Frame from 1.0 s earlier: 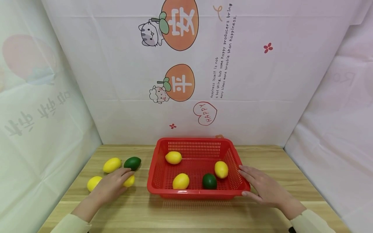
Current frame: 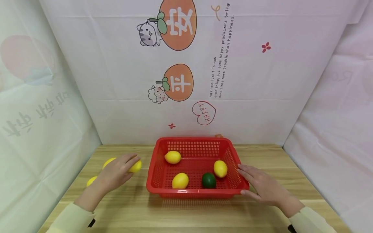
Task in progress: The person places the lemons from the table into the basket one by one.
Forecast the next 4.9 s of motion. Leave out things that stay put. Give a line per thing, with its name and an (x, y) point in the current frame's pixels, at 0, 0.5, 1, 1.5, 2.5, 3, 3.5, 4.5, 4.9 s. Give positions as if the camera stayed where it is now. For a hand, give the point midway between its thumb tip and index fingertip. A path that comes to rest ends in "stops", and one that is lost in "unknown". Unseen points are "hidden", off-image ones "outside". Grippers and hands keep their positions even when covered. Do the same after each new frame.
yellow lemon: (133, 166) (138, 162) (145, 160) (152, 158) (164, 157) (170, 158) (171, 159) (173, 165) (188, 173)
left hand: (139, 166) (145, 162) (153, 160) (160, 159) (172, 158) (177, 159) (180, 161) stops

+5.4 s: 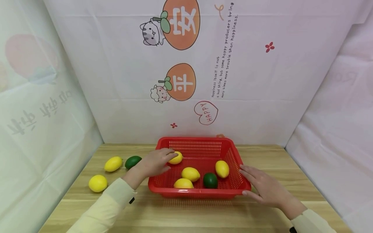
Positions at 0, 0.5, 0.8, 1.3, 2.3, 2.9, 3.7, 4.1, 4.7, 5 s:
left hand: (177, 163) (168, 157) (161, 154) (152, 154) (146, 157) (145, 159) (143, 160) stops

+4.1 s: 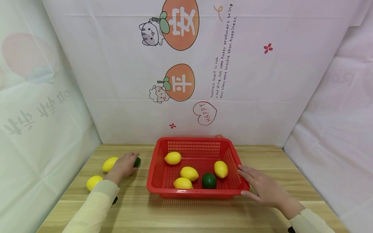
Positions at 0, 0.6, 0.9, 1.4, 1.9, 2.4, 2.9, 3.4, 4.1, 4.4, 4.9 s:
green lemon: (133, 163) (134, 163) (134, 163) (134, 160) (135, 157) (136, 155) (139, 153) (142, 152) (150, 150) (156, 150) (164, 153)
left hand: (142, 161) (141, 162) (141, 162) (141, 160) (141, 158) (142, 155) (145, 152) (149, 151) (158, 150) (163, 151) (170, 154)

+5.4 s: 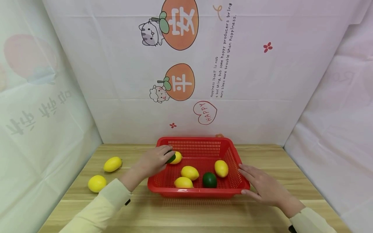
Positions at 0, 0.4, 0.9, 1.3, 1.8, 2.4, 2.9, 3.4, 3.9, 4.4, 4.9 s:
green lemon: (168, 158) (171, 160) (173, 162) (174, 164) (175, 168) (178, 170) stops
left hand: (175, 159) (177, 162) (180, 165) (182, 166) (181, 167) (181, 166) (179, 163) (172, 155) (161, 150) (145, 149) (134, 150)

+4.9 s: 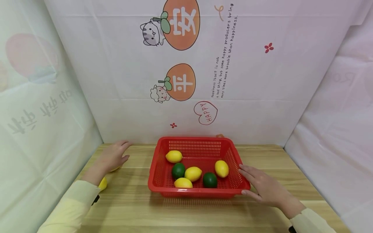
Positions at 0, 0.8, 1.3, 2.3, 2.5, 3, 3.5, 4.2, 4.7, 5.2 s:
yellow lemon: (114, 165) (114, 165) (114, 165) (114, 163) (114, 162) (114, 163) (115, 161) (120, 158) (123, 155) (127, 152)
left hand: (134, 150) (125, 154) (124, 157) (121, 160) (121, 160) (121, 161) (123, 159) (127, 157) (130, 155) (132, 151)

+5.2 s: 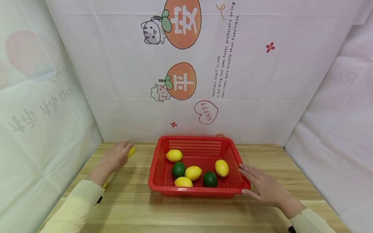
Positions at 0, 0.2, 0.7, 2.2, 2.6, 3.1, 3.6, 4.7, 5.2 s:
yellow lemon: (128, 151) (128, 151) (132, 148) (164, 147) (169, 150) (175, 152) (178, 153) (184, 157) (184, 158)
left hand: (133, 150) (133, 149) (137, 147) (170, 148) (176, 151) (181, 153) (186, 155) (191, 158) (191, 160)

